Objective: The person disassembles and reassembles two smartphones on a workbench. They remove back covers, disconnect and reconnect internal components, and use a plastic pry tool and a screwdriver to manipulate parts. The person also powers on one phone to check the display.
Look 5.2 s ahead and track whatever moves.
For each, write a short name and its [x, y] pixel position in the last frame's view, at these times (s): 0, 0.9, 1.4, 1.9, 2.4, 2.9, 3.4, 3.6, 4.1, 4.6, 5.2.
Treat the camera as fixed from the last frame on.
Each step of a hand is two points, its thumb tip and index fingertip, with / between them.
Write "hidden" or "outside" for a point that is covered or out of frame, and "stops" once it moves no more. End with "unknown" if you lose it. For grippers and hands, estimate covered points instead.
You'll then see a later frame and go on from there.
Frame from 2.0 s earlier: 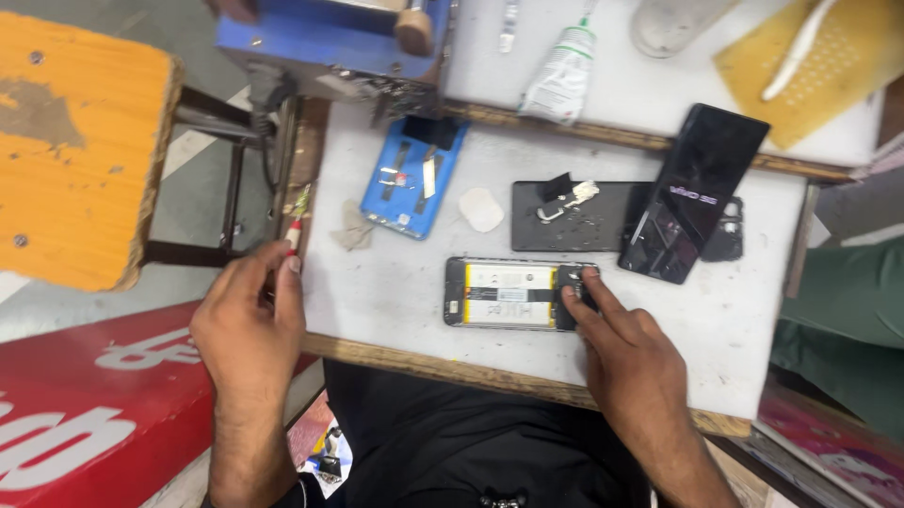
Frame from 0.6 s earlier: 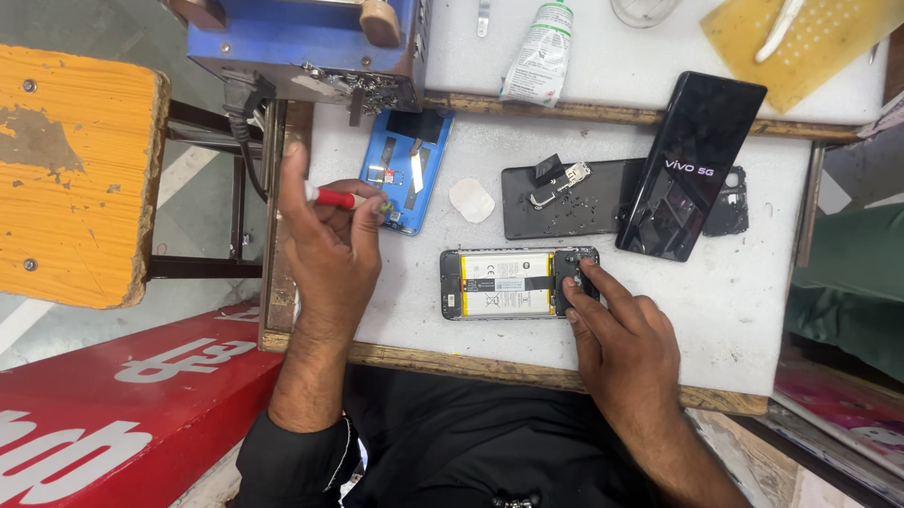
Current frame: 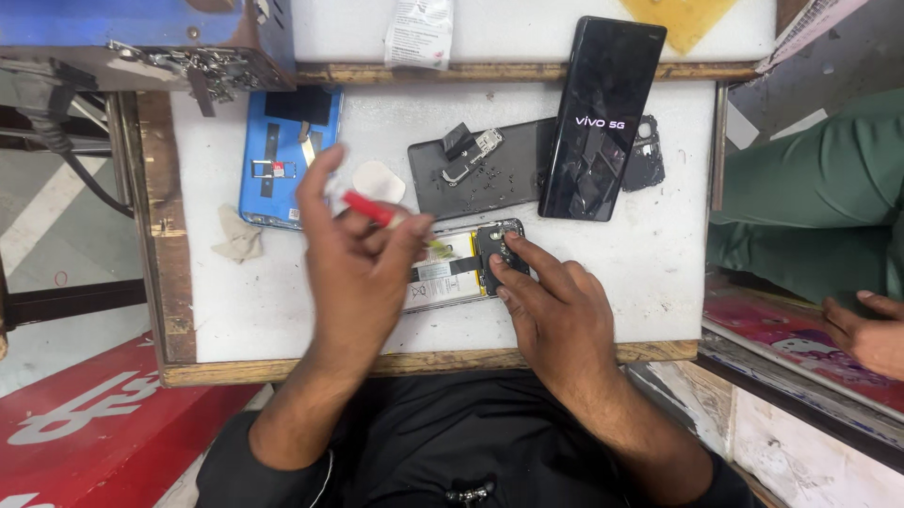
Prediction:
red-handled screwdriver: [394, 220] [426, 195] [425, 196] [432, 199] [485, 236] hidden hidden hidden [456, 217] [476, 268] [464, 299]
left hand: [415, 220]/[343, 154] [455, 192]/[389, 129] [448, 190]/[383, 130] [456, 199]/[393, 140] [492, 247]/[529, 225] [492, 225]/[524, 183] [495, 231]/[533, 191] [493, 219]/[513, 175] [453, 225]/[435, 157] [475, 278]/[460, 219] [469, 314]/[441, 274]
right hand: [502, 297]/[496, 262] [495, 295]/[493, 257] [491, 295]/[485, 235] [489, 300]/[485, 248] [493, 298]/[496, 257] [492, 294]/[493, 256] [495, 291]/[495, 253] [492, 292]/[493, 254] [500, 285]/[505, 251] [517, 292]/[521, 284] [507, 301]/[514, 292]

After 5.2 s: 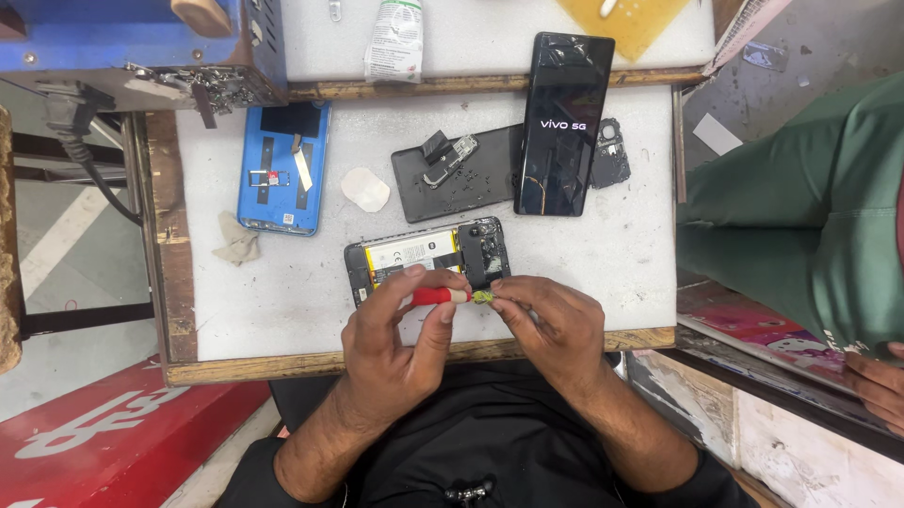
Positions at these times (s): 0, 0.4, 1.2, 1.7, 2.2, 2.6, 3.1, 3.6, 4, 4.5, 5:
red-handled screwdriver: [449, 295] [455, 295] [455, 301] [447, 298] [469, 303] [475, 293] [480, 291] [486, 290] [499, 291] [375, 263] [246, 234]
left hand: [452, 306]/[421, 264] [458, 306]/[431, 265] [462, 308]/[427, 271] [456, 304]/[440, 278] [475, 321]/[515, 303] [485, 317]/[508, 297] [500, 312]/[517, 292] [488, 310]/[521, 292] [497, 314]/[533, 297] [444, 291]/[440, 273] [254, 233]/[179, 208]
right hand: [493, 300]/[499, 290] [491, 302]/[500, 294] [479, 315]/[493, 287] [485, 292]/[482, 274] [502, 291]/[490, 267] [503, 340]/[504, 293] [503, 333]/[505, 291] [516, 319]/[510, 297] [522, 312]/[515, 292] [516, 304]/[509, 284] [522, 309]/[512, 293]

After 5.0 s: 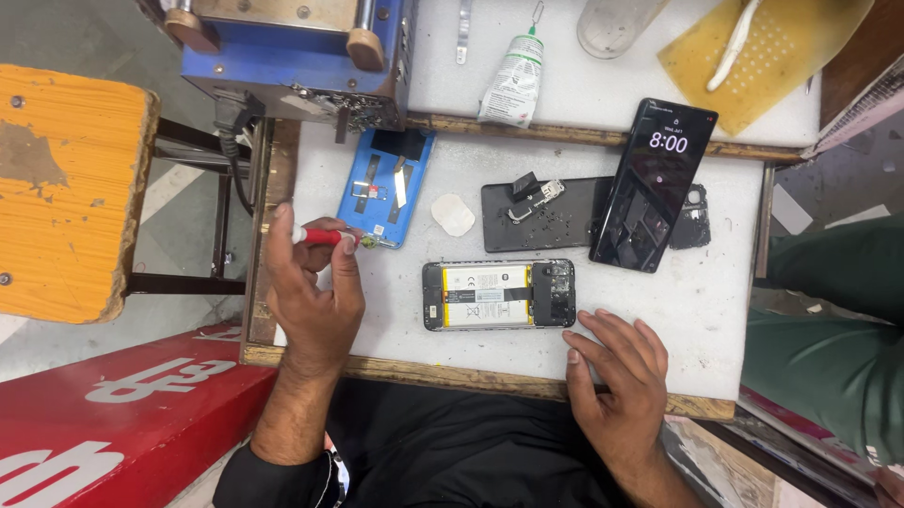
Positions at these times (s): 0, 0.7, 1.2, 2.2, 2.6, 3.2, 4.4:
red-handled screwdriver: [339, 238] [340, 254] [357, 286] [367, 281] [364, 278] [366, 280] [401, 302]
left hand: [344, 239]/[292, 207] [349, 256]/[278, 228] [366, 295]/[299, 251] [383, 287]/[317, 250] [379, 281]/[312, 243] [382, 285]/[314, 251] [421, 302]/[396, 290]
right hand: [575, 354]/[568, 336] [570, 358]/[566, 344] [580, 355]/[575, 340] [577, 356]/[574, 343] [572, 356]/[566, 336] [431, 352]/[432, 295] [504, 342]/[495, 325]

